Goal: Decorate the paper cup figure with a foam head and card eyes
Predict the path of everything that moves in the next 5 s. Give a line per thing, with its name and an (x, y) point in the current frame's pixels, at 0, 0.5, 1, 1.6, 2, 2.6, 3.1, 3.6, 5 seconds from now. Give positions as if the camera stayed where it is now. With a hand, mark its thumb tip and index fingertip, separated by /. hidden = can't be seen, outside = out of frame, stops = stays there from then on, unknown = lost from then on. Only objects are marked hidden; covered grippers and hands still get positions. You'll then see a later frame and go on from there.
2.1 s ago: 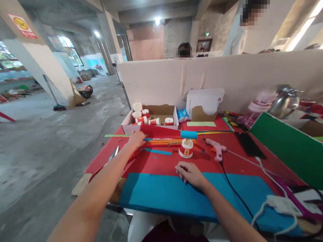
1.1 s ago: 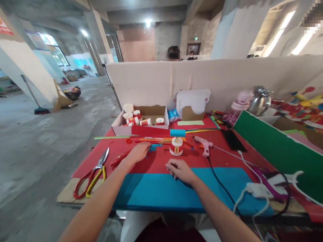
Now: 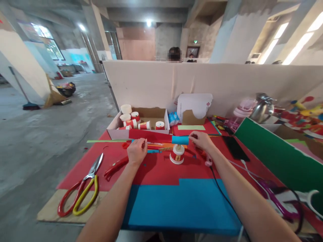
wide orange strip: (163, 145) (163, 145) (162, 141) (167, 131) (160, 121) (156, 135) (155, 139) (151, 146) (146, 143)
left hand: (146, 140)/(146, 143) (143, 137)/(143, 141) (132, 134)/(133, 138) (140, 137)/(141, 140) (141, 137)/(142, 138) (132, 137)/(133, 136) (133, 137)/(135, 135) (144, 143)/(148, 140) (139, 138)/(141, 139)
right hand: (189, 137)/(189, 139) (178, 139)/(178, 140) (179, 133)/(180, 135) (178, 119)/(180, 120) (170, 107)/(171, 108) (173, 117)/(173, 118) (170, 131)/(171, 132) (169, 133)/(168, 138) (175, 144)/(179, 144)

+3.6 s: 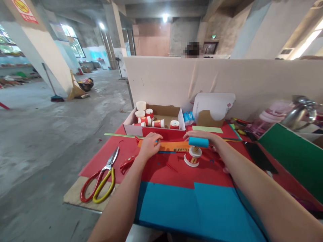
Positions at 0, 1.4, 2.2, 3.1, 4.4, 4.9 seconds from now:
short orange strip: hidden hidden (181, 131) (192, 124) (221, 106) (158, 173)
long thin orange strip: hidden hidden (187, 137) (196, 133) stops
left hand: (159, 142)/(163, 140) (154, 137)/(155, 137) (154, 136)/(154, 139) (155, 144)/(160, 134) (155, 142)/(158, 140) (151, 134)/(156, 134)
right hand: (186, 134)/(183, 140) (190, 146)/(194, 147) (196, 132)/(192, 132) (198, 125)/(199, 126) (222, 118)/(228, 121) (175, 170)/(179, 179)

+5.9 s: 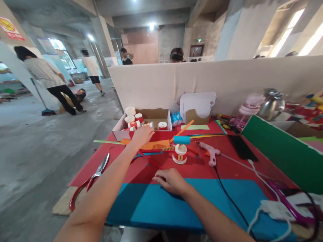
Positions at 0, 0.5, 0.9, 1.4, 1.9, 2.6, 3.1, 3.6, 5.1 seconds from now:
long light green card: (196, 127) (196, 127) (196, 127) (196, 127) (196, 127) (196, 127) (196, 127) (196, 127) (187, 180)
long thin orange strip: (182, 131) (186, 129) (161, 106) (143, 148) (136, 151) stops
thin red strip: hidden hidden (150, 158) hidden hidden (125, 114) (126, 152) (121, 148) hidden
left hand: (154, 132)/(154, 135) (187, 127)/(187, 128) (157, 108)/(161, 110) (153, 138)/(158, 137) (148, 160)/(148, 161) (125, 123)/(126, 122) (144, 148)/(146, 147) (150, 148)/(149, 148) (152, 153)/(151, 159)
right hand: (154, 178)/(156, 182) (157, 177)/(162, 182) (156, 176)/(161, 181) (156, 175)/(161, 180) (157, 174)/(162, 181) (157, 176)/(159, 181) (157, 175)/(163, 183) (157, 175)/(163, 183) (183, 173)/(179, 175)

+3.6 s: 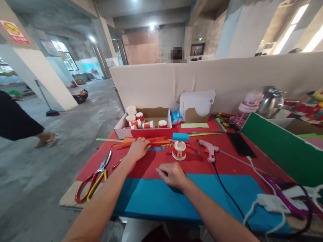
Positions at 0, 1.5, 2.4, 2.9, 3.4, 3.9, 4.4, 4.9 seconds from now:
long light green card: (195, 125) (185, 174) (183, 176) (178, 176) (177, 177) (165, 162) (160, 158) (158, 158)
left hand: (150, 145)/(149, 146) (152, 150)/(151, 155) (171, 185)/(172, 190) (174, 185)/(174, 194) (170, 182)/(169, 184) (163, 168)/(161, 174) (162, 164)/(163, 162) (168, 167)/(167, 175)
right hand: (157, 170)/(163, 178) (181, 168)/(177, 170) (177, 184)/(173, 184) (180, 180)/(173, 178) (175, 186)/(173, 177) (164, 171)/(165, 171) (169, 166)/(172, 165) (172, 168)/(171, 169)

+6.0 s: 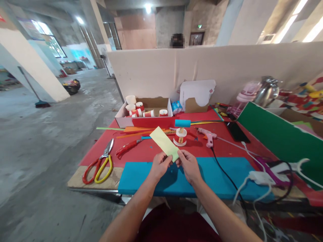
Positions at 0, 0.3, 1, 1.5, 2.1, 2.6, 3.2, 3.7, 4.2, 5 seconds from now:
scissors with red and yellow handles: (102, 160) (102, 160) (102, 160) (102, 160) (102, 160) (102, 160) (102, 160) (102, 160) (105, 156) (151, 187)
long light green card: (165, 143) (165, 143) (163, 143) (162, 144) (167, 148) (165, 147) (167, 147) (169, 145) (175, 144) (181, 142)
left hand: (174, 156)/(173, 159) (174, 155)/(173, 160) (174, 153)/(171, 159) (171, 153)/(169, 162) (173, 153)/(170, 166) (172, 153)/(169, 166) (174, 154)/(171, 164) (175, 153)/(171, 163) (118, 154)/(118, 155) (149, 197)/(154, 175)
right hand: (177, 150)/(176, 156) (177, 151)/(176, 157) (176, 151)/(175, 158) (171, 155)/(173, 158) (171, 157)/(174, 162) (188, 148)/(184, 154) (180, 152)/(181, 158) (178, 155)/(179, 157) (182, 154)/(185, 159) (189, 157)/(192, 162)

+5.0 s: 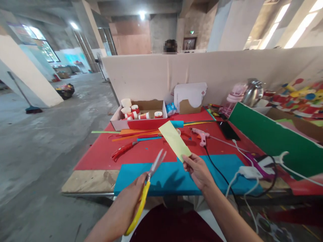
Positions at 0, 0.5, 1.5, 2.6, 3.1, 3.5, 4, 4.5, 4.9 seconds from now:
scissors with red and yellow handles: (146, 185) (168, 179) (171, 175) (175, 178) (157, 149) (147, 132) (147, 159) (150, 159) (150, 159)
long light green card: (175, 141) (176, 145) (178, 146) (178, 154) (176, 158) stops
small folded light green card piece: hidden hidden hidden hidden (186, 151) (190, 137) (199, 126) stops
left hand: (145, 196)/(150, 174) (162, 189)/(170, 171) (164, 185)/(171, 169) (166, 188)/(174, 176) (164, 152)/(167, 137) (154, 129)/(151, 121) (147, 161)/(152, 154) (175, 140)/(174, 129) (180, 136)/(179, 129)
right hand: (183, 155)/(185, 160) (187, 160)/(187, 163) (189, 161)/(189, 163) (189, 164)/(190, 168) (186, 151)/(185, 150) (191, 138)/(192, 139) (200, 126)/(200, 130) stops

